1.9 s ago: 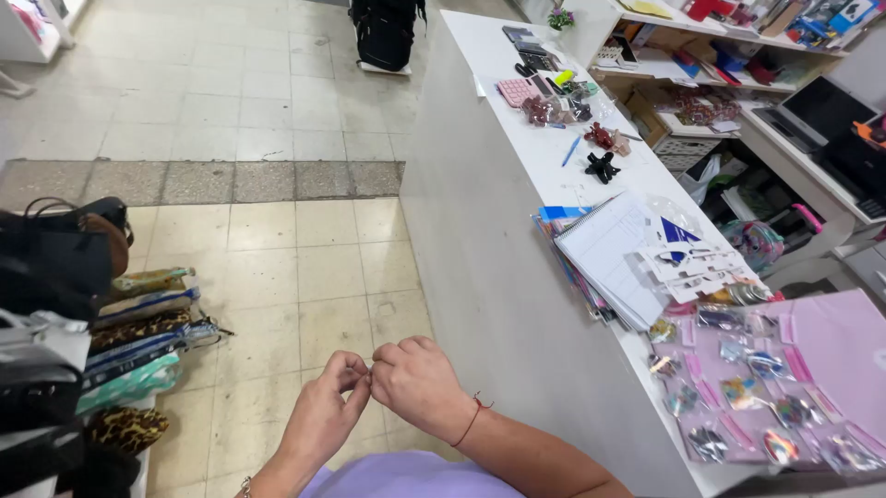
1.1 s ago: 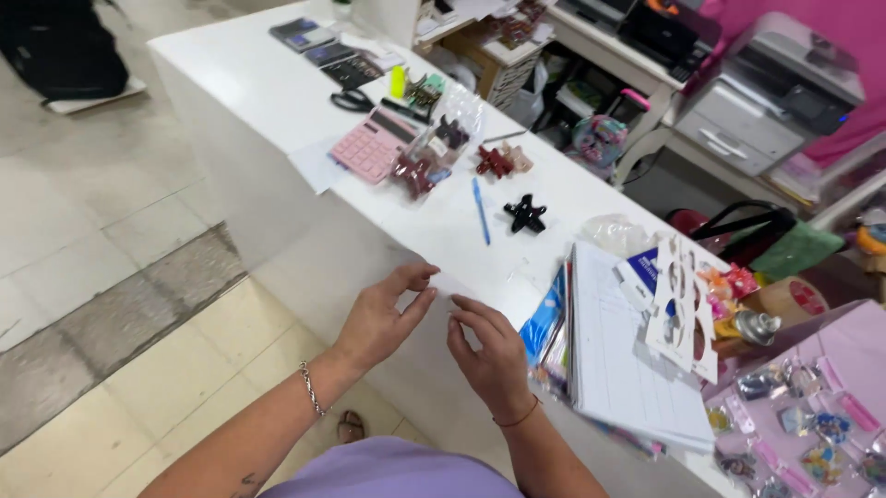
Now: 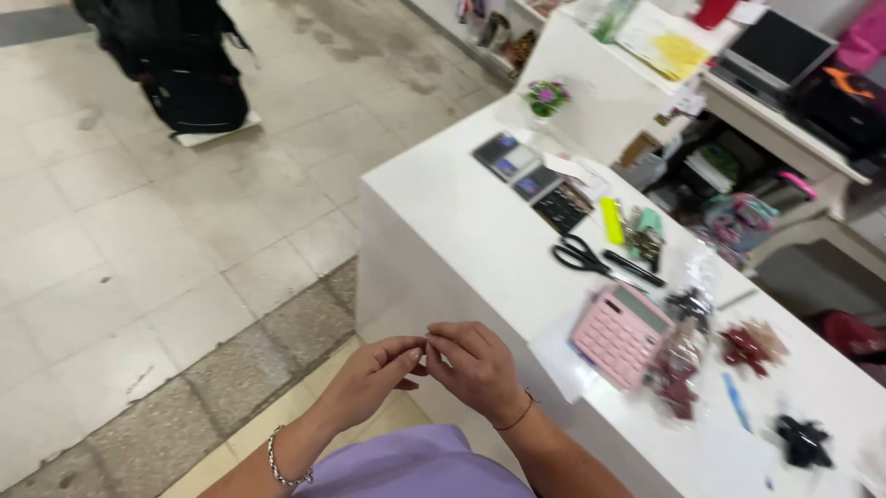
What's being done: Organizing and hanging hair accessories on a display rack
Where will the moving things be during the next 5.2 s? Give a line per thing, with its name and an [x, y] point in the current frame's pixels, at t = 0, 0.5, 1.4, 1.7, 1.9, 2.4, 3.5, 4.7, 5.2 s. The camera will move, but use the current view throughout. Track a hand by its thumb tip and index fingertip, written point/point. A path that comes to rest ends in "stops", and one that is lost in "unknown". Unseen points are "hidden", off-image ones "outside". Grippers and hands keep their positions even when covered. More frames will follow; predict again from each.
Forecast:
tiny white price sticker: hidden [167, 197] outside outside outside outside outside hidden hidden
left hand: [415, 352]/[435, 345] [160, 196]/[184, 203] outside outside outside outside outside outside outside
right hand: [428, 339]/[430, 341] [157, 189]/[147, 179] outside outside outside outside outside outside outside

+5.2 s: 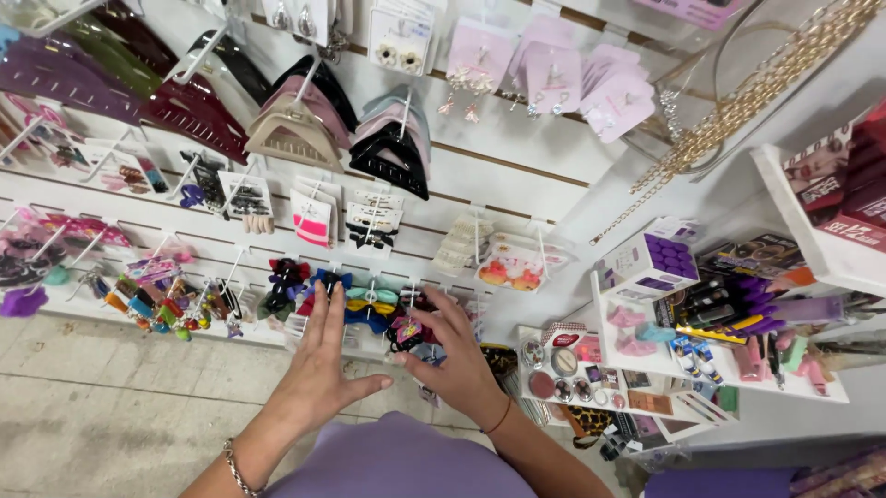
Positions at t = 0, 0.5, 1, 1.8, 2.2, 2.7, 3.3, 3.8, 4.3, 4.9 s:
left hand: [391, 384]/[337, 285] [437, 384]/[393, 288] [444, 399]/[386, 318] outside outside outside outside/[124, 438] [162, 427]/[156, 378] [66, 357]/[84, 337] [69, 286]/[79, 277]
right hand: [400, 356]/[409, 311] [452, 351]/[452, 334] [454, 364]/[453, 351] outside outside outside [152, 461]/[142, 439] [191, 377]/[190, 361] [109, 323]/[106, 310] [105, 257]/[104, 237]

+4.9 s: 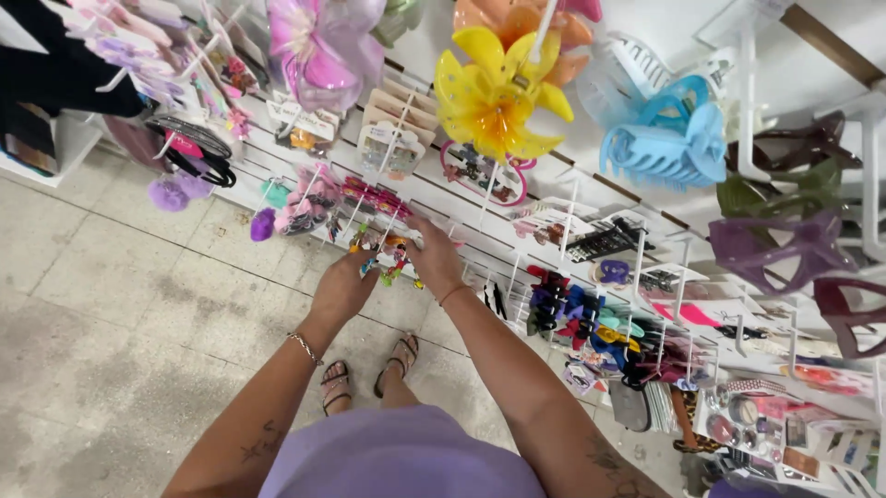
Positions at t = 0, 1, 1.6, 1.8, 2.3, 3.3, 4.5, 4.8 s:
bunch of pink hair clip cards: [374, 196] [378, 201] [395, 206] [392, 210] [367, 237] [402, 232] [403, 213] [403, 213]
white display hook: hidden hidden hidden hidden [375, 195] [375, 195] [400, 229] [407, 239]
left hand: [376, 270]/[377, 256] [360, 216]/[363, 205] [367, 196]/[373, 194] [361, 205]/[368, 203] [345, 229]/[363, 232] [383, 239]/[393, 231] [357, 200]/[355, 208] [390, 258]/[398, 263]
right hand: [406, 242]/[406, 219] [406, 216]/[400, 191] [396, 236]/[397, 209] [393, 231]/[393, 205] [388, 237]/[406, 210] [403, 245]/[412, 214] [410, 243]/[423, 209] [409, 295]/[419, 267]

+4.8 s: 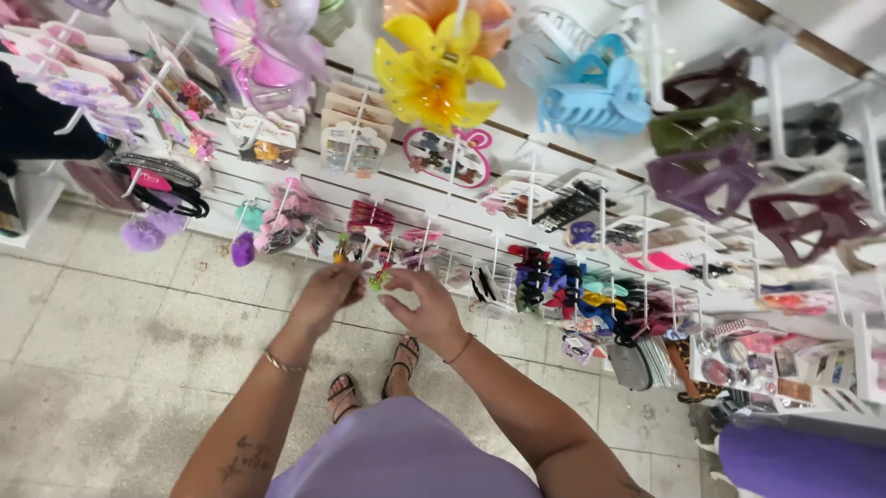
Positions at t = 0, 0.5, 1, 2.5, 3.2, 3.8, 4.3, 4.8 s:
white display hook: [370, 245] [549, 333] [878, 395] hidden hidden hidden hidden hidden
left hand: [357, 267]/[367, 270] [534, 351]/[536, 342] [841, 402]/[838, 410] [830, 415]/[823, 418] [821, 409]/[814, 413] [859, 415]/[848, 416] outside outside
right hand: [380, 299]/[384, 270] [527, 376]/[536, 356] outside outside outside outside outside outside

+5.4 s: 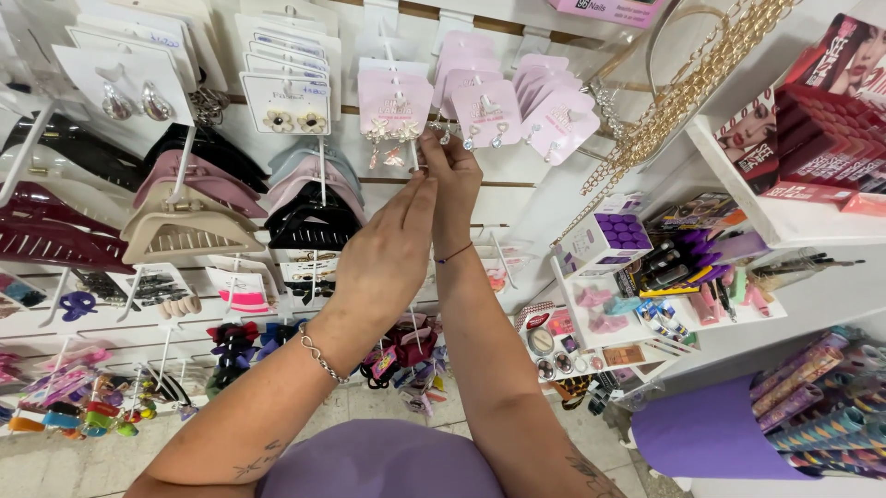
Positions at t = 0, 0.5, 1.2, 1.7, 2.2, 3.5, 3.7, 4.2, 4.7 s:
left hand: [416, 215]/[431, 179] [413, 213]/[429, 179] [412, 213]/[432, 180] [418, 211]/[429, 181] [489, 389]/[497, 358] outside outside unknown
right hand: [423, 133]/[425, 143] [419, 127]/[424, 135] [423, 130]/[426, 139] [430, 139]/[448, 155] [499, 320]/[515, 340] outside unknown

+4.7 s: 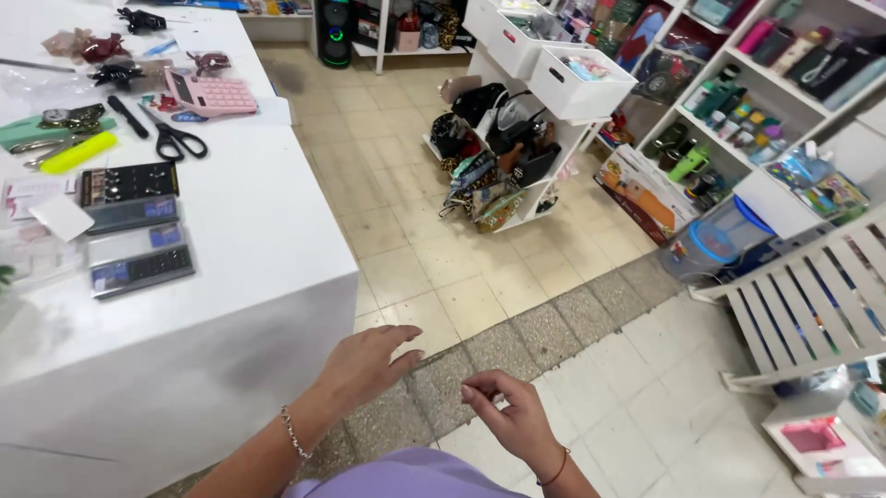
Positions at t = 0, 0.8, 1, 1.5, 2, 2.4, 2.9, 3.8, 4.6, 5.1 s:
beige star-shaped hair claw clip: [66, 43] [66, 43] [66, 43] [66, 43] [45, 42] outside outside [435, 139] [542, 334] outside
left hand: [419, 355]/[418, 332] [335, 119]/[322, 118] [257, 82]/[243, 82] [205, 39]/[199, 49] [56, 59]/[53, 65] [45, 8]/[42, 19] outside [453, 137]/[449, 147] [567, 323]/[566, 331] outside
right hand: [465, 392]/[464, 387] [379, 99]/[379, 101] [352, 58]/[351, 61] [269, 8]/[268, 11] [206, 7]/[207, 13] outside [203, 9]/[173, 10] [426, 144]/[422, 162] [527, 329]/[544, 356] outside

